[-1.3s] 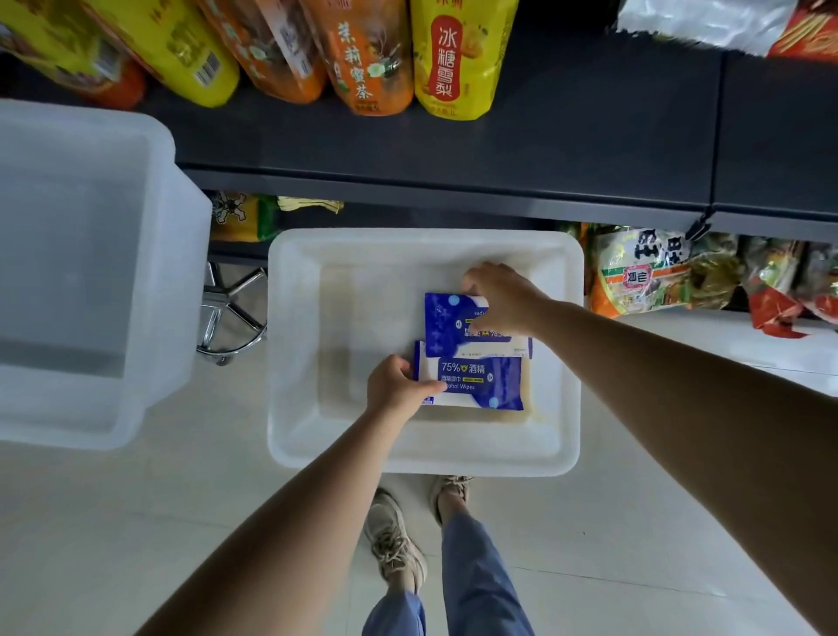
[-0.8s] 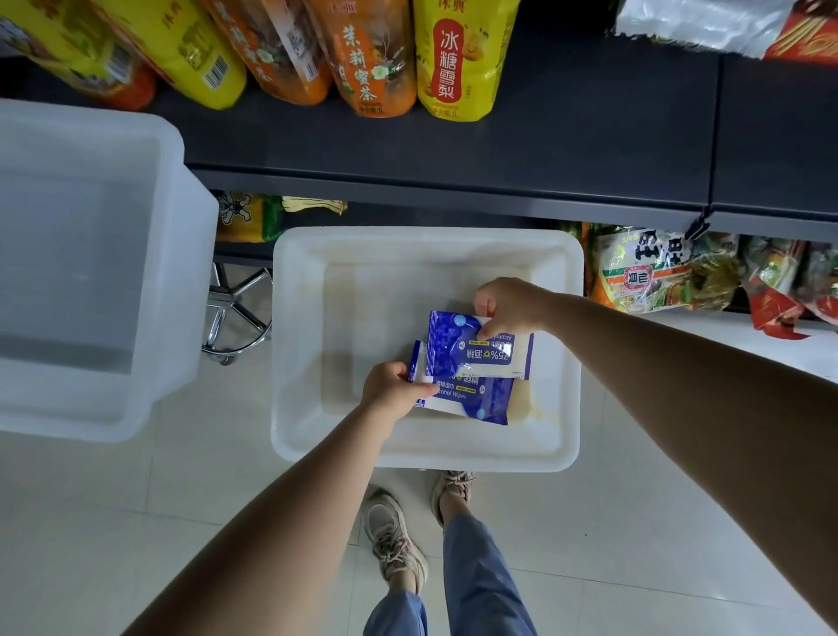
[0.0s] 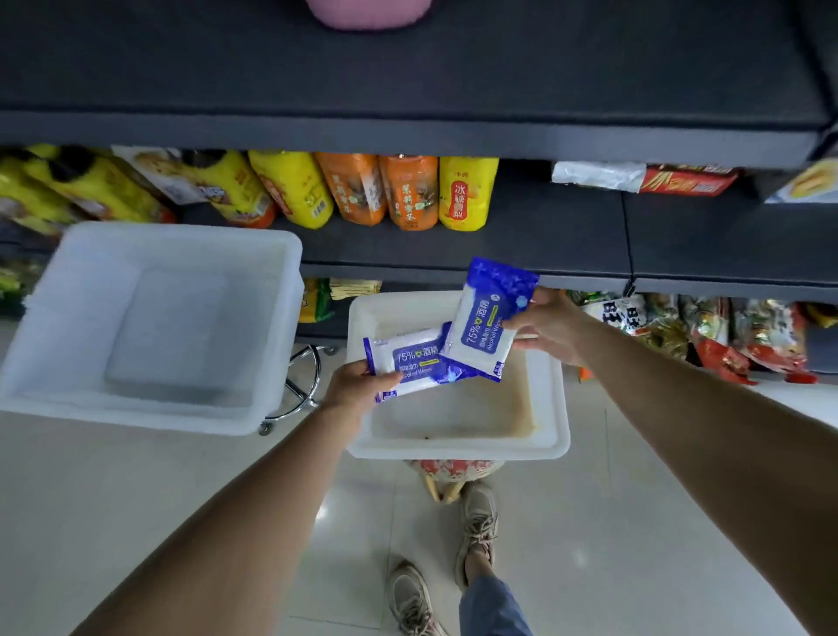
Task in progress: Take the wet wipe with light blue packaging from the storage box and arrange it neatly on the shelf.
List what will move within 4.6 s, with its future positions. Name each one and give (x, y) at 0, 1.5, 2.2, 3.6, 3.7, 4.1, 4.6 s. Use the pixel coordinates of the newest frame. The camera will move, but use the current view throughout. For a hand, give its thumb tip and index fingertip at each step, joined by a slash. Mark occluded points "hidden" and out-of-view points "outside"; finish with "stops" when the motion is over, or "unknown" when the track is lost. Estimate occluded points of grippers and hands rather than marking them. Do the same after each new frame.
blue and white alcohol wipes pack: (488, 319) hidden hidden hidden outside outside hidden

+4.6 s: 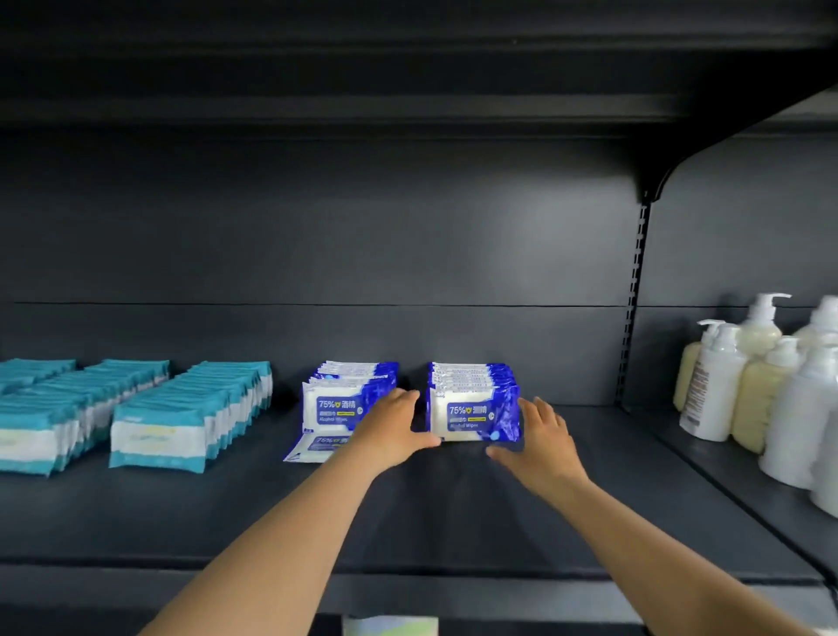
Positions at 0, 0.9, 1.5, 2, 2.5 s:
blue and white alcohol wipes pack: (319, 449) (319, 449) (344, 449) (344, 416) (349, 414)
left hand: (441, 432)/(420, 387) (277, 461)/(273, 438) (314, 452)/(309, 425) (309, 421)/(299, 382) (314, 417)/(307, 385)
right hand: (486, 443)/(516, 393) (362, 481)/(395, 445) (360, 446)/(380, 420) (368, 419)/(378, 391) (358, 420)/(391, 387)

